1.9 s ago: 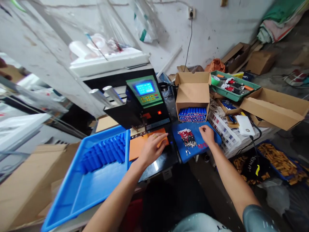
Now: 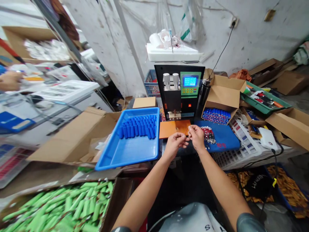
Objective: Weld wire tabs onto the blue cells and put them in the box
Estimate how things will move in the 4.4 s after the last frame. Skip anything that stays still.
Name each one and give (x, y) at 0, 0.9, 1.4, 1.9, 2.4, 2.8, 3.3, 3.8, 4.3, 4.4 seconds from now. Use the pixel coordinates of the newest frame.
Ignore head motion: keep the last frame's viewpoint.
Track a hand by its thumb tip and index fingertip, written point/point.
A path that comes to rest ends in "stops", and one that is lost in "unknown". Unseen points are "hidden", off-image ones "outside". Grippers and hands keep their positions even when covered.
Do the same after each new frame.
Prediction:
blue cylindrical battery cell: hidden hidden hidden (143, 132) (173, 124) (176, 124) stops
thin wire lead with metal tabs: (187, 136) (179, 136) (180, 135) (185, 128) (186, 127) (184, 125) (178, 122) hidden hidden hidden
left hand: (187, 136)/(185, 137) (182, 138)/(179, 141) (160, 132)/(158, 134) (149, 133)/(145, 133) (176, 127)/(175, 125) (179, 127)/(178, 125) (179, 127)/(179, 122) stops
right hand: (189, 126)/(189, 129) (181, 136)/(182, 136) (181, 132)/(182, 135) (185, 127)/(186, 129) (187, 125)/(187, 127) (184, 124)/(185, 126) (178, 121)/(178, 123) stops

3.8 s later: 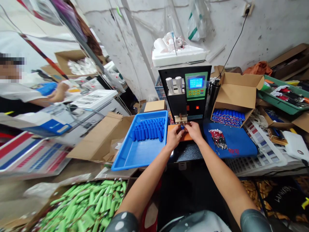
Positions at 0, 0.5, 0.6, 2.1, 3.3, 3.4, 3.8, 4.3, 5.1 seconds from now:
left hand: (185, 130)/(185, 125) (185, 130)/(185, 125) (185, 130)/(185, 125) (182, 137)/(181, 135) (185, 138)/(188, 129) (186, 137)/(187, 129) (186, 131)/(185, 132) (184, 131)/(185, 130) (183, 130)/(185, 129)

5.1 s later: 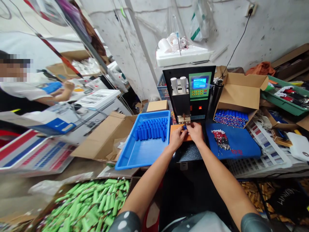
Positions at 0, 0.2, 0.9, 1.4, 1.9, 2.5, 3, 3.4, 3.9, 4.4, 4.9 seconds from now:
blue cylindrical battery cell: (184, 128) (184, 128) (188, 131) (224, 113) hidden hidden hidden hidden hidden hidden hidden
thin wire lead with metal tabs: hidden hidden hidden hidden hidden hidden hidden (228, 134) (205, 138) (191, 143) (190, 142)
left hand: (186, 130)/(187, 129) (186, 130)/(187, 129) (191, 134)/(191, 132) (225, 115)/(225, 111) (224, 119)/(227, 111) (191, 142)/(193, 137) (180, 141)/(181, 138) (179, 142)/(181, 138) (197, 145)/(197, 141) (189, 145)/(189, 147) (172, 138)/(172, 140)
right hand: (187, 124)/(187, 127) (187, 124)/(187, 127) (236, 128)/(234, 132) (245, 135)/(242, 138) (246, 135)/(243, 139) (237, 134)/(236, 136) (223, 133)/(225, 138) (229, 126)/(230, 129) (208, 131)/(209, 135) (193, 139)/(193, 140) (191, 142)/(192, 144)

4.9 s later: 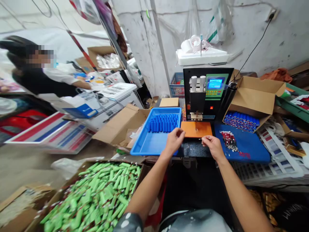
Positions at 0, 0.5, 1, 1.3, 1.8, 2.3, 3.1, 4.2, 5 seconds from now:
blue cylindrical battery cell: hidden (169, 129) (193, 127) (196, 129) (195, 124) (196, 125) (196, 125) (196, 125) (198, 127)
thin wire lead with metal tabs: (201, 139) (204, 140) (210, 138) (213, 136) (210, 133) (200, 123) hidden hidden hidden
left hand: (184, 133)/(183, 134) (174, 132)/(172, 129) (195, 131)/(195, 129) (197, 130)/(197, 128) (199, 127)/(196, 129) (198, 128)/(198, 125) (198, 128)/(198, 124) (198, 127)/(198, 125) (195, 133)/(195, 134)
right hand: (202, 138)/(202, 141) (206, 139)/(206, 141) (211, 135)/(210, 137) (213, 134)/(212, 136) (212, 131)/(211, 133) (201, 122)/(201, 125) (198, 122)/(198, 124) (199, 125)/(200, 128) (199, 127)/(200, 130)

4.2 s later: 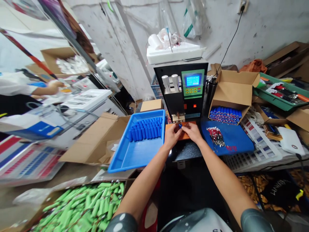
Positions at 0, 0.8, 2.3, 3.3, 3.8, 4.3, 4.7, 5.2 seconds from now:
blue cylindrical battery cell: (180, 126) (182, 129) (179, 128) (179, 126) (180, 127) (179, 128) (194, 126) (216, 109)
left hand: (183, 129)/(182, 126) (180, 135)/(181, 136) (182, 131)/(183, 129) (182, 130)/(182, 127) (182, 130)/(182, 128) (183, 131)/(183, 130) (194, 130)/(194, 125) (217, 111)/(216, 106)
right hand: (182, 127)/(184, 130) (182, 129)/(185, 132) (186, 125)/(188, 129) (182, 123)/(182, 126) (182, 123)/(182, 126) (197, 123)/(197, 125) (238, 129)/(235, 131) (238, 131)/(235, 133)

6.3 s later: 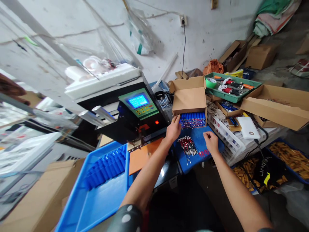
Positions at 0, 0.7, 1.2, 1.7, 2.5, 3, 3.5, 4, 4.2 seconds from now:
left hand: (179, 124)/(180, 115) (159, 164)/(163, 156) (134, 179)/(136, 172) (127, 182)/(130, 175) (130, 181)/(134, 176) (132, 181)/(136, 175) (133, 181)/(136, 174) (134, 181)/(137, 174) (132, 181)/(134, 173)
right hand: (204, 133)/(204, 135) (202, 134)/(202, 135) (194, 135)/(195, 137) (190, 137)/(193, 140) (189, 137)/(193, 139) (190, 138)/(192, 139) (189, 137)/(191, 140) (188, 130)/(192, 132) (182, 131)/(188, 132)

